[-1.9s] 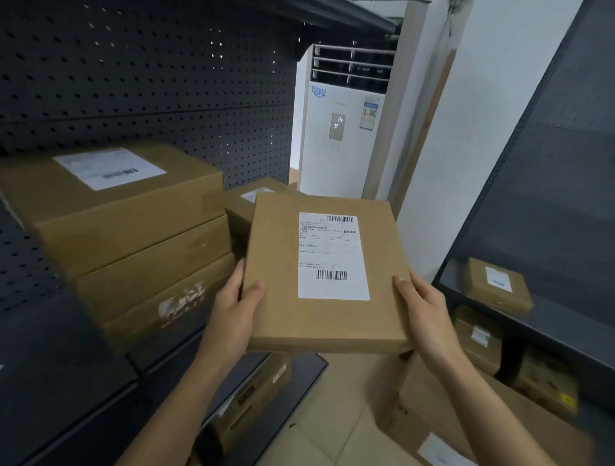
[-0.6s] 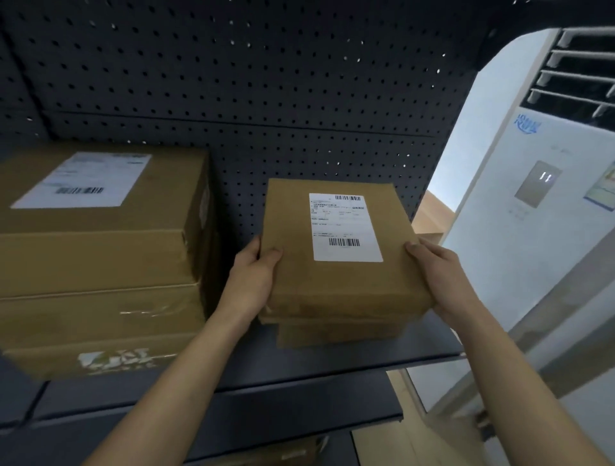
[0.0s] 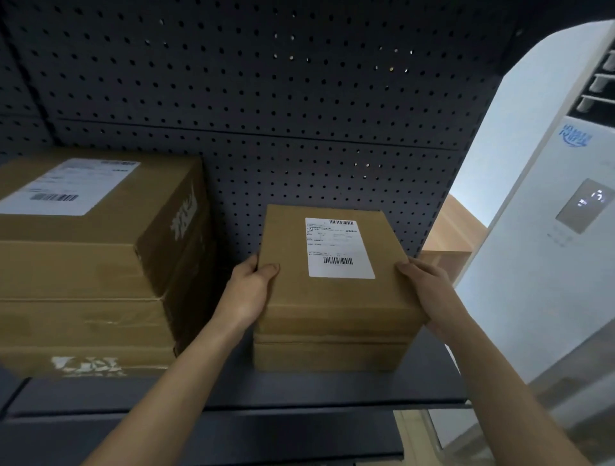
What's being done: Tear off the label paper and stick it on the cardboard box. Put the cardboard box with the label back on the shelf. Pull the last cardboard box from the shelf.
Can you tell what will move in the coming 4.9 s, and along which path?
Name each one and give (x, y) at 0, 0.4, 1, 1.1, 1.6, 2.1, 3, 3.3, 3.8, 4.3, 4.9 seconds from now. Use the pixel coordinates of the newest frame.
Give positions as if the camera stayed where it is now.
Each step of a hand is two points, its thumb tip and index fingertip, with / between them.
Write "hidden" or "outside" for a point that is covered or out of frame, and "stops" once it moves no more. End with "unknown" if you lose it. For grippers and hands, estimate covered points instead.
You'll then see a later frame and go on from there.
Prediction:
flat cardboard box with shipping label: (336, 269) (338, 267) (341, 292) stops
left hand: (275, 260)/(279, 250) (276, 261)/(281, 255) (243, 260)/(241, 242) (209, 281)/(212, 264) outside unknown
right hand: (398, 259)/(392, 257) (398, 261)/(390, 261) (320, 253)/(317, 232) (275, 268)/(270, 245) outside unknown

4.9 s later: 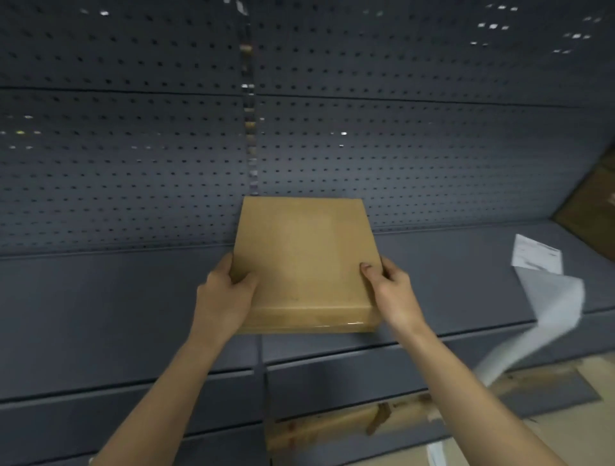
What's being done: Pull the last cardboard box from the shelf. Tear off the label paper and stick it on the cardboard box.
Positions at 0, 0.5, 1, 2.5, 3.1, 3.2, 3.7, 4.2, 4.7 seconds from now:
flat taped brown cardboard box: (306, 261) (448, 271) (446, 254) (455, 254) stops
long strip of label backing paper: (553, 303) (553, 303) (553, 303) (561, 299) (589, 296) (588, 296) (589, 303) (584, 305) (574, 298)
white barcode shipping label: (537, 255) (537, 255) (537, 255) (546, 251) (557, 245) (554, 246) (557, 241) (555, 240) (565, 255)
left hand: (250, 269)/(241, 250) (421, 272)/(401, 256) (428, 256)/(396, 240) (584, 252)/(577, 251) (590, 255)/(592, 256) (589, 256)/(588, 257) (601, 265)/(599, 259) (606, 269)/(606, 262) (581, 278)/(582, 276)
right hand: (364, 264)/(360, 260) (512, 271)/(497, 269) (497, 249)/(487, 252) (598, 267)/(600, 262) outside outside outside/(609, 249) outside/(609, 255) outside

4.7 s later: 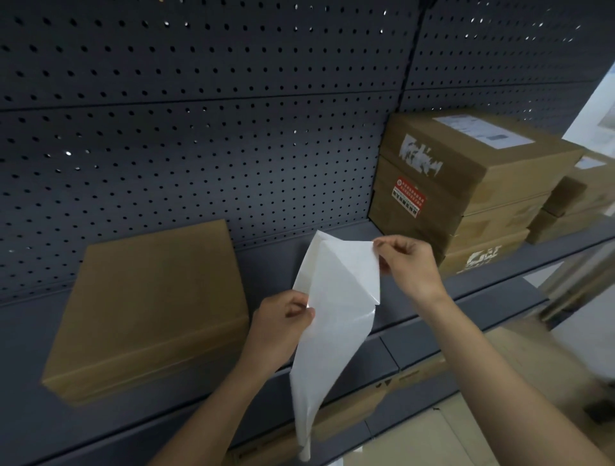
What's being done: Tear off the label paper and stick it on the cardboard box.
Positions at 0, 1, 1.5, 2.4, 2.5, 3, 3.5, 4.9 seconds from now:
long strip of label backing paper: (332, 327) (314, 339) (298, 345) stops
white barcode shipping label: (354, 264) (404, 199) (288, 216) (47, 260) (73, 259) (132, 259) (142, 257) (152, 266)
left hand: (311, 310)/(314, 307) (284, 355)/(281, 366) (239, 382)/(245, 366) (48, 263)/(77, 267) (65, 273)/(81, 271) (100, 269)/(118, 265) (115, 279)/(124, 263) (133, 314)/(122, 243)
right hand: (378, 245)/(371, 247) (445, 165)/(438, 159) (326, 173)/(315, 170) (38, 292)/(37, 281) (51, 302)/(54, 286) (166, 245)/(165, 243) (167, 251)/(168, 257) (176, 284)/(180, 269)

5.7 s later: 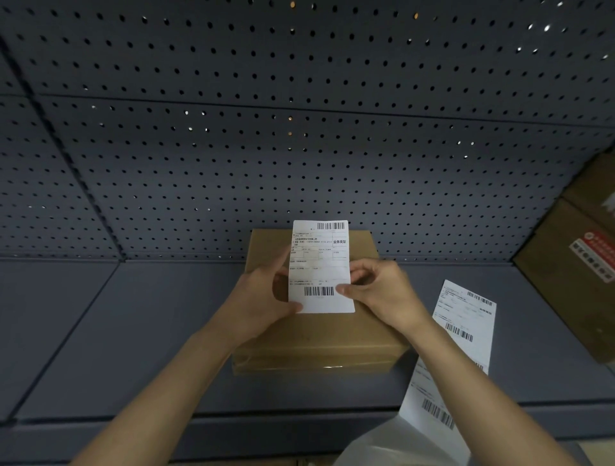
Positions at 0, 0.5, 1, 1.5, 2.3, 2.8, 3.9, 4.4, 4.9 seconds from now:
white barcode shipping label: (320, 266) (320, 266) (319, 278) stops
left hand: (303, 305)/(300, 237) (302, 303)/(297, 237) (295, 300)/(275, 246) (295, 273)/(266, 243) (293, 240)/(259, 223) (266, 273)/(262, 265) (261, 283)/(262, 266) stops
right hand: (337, 288)/(339, 274) (338, 290)/(343, 280) (341, 304)/(350, 267) (337, 273)/(351, 247) (337, 239)/(353, 230) (342, 262)/(343, 246) (296, 295)/(310, 243) (288, 308)/(291, 255) (278, 320)/(283, 259)

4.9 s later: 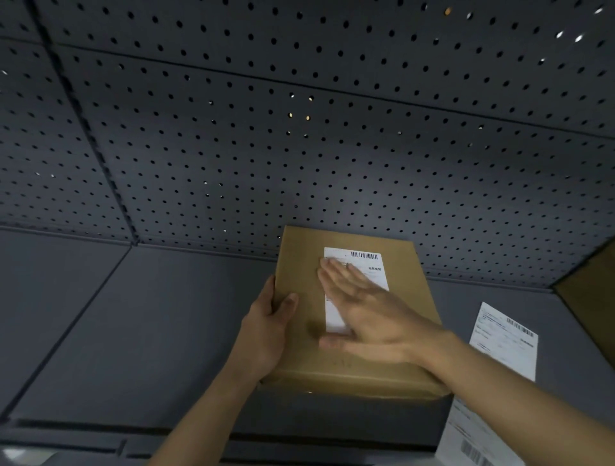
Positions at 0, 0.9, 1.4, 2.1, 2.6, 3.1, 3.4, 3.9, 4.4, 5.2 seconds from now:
flat taped brown cardboard box: (352, 312) (354, 311) (355, 313) (350, 312) (353, 311) (357, 333) (420, 394) outside outside outside
white barcode shipping label: (356, 290) (358, 286) (360, 290) (358, 291) (356, 290) (365, 308) (435, 377) outside hidden outside
left hand: (293, 291)/(295, 272) (294, 291)/(299, 276) (294, 290)/(302, 279) (291, 304)/(279, 276) (287, 321)/(296, 299) (275, 353)/(284, 317) (316, 410)/(332, 371) outside outside outside
right hand: (317, 342)/(320, 266) (312, 408)/(314, 292) (329, 387)/(340, 289) (423, 328)/(446, 299) (428, 328)/(416, 312) (457, 371)/(446, 332) outside/(551, 433) outside unknown

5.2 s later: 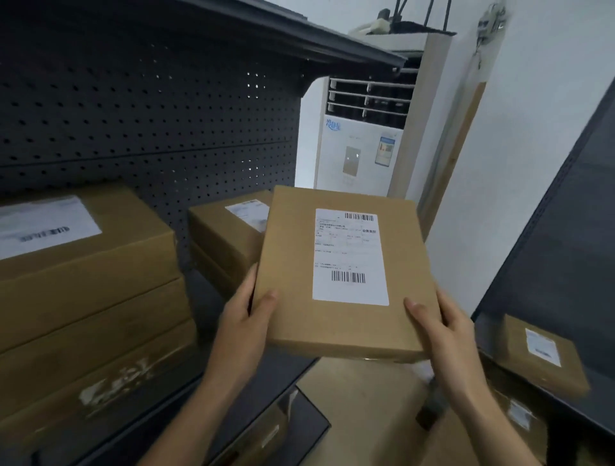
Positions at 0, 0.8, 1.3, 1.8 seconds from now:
flat taped brown cardboard box: (346, 271) (277, 187) (272, 194) (273, 195)
white barcode shipping label: (349, 257) (274, 169) (268, 177) (269, 177)
left hand: (273, 286)/(261, 251) (238, 203)/(240, 187) (245, 194)/(226, 192) (242, 192)/(218, 194)
right hand: (409, 298)/(416, 271) (313, 179)/(307, 172) (305, 179)/(299, 174) (304, 175)/(296, 172)

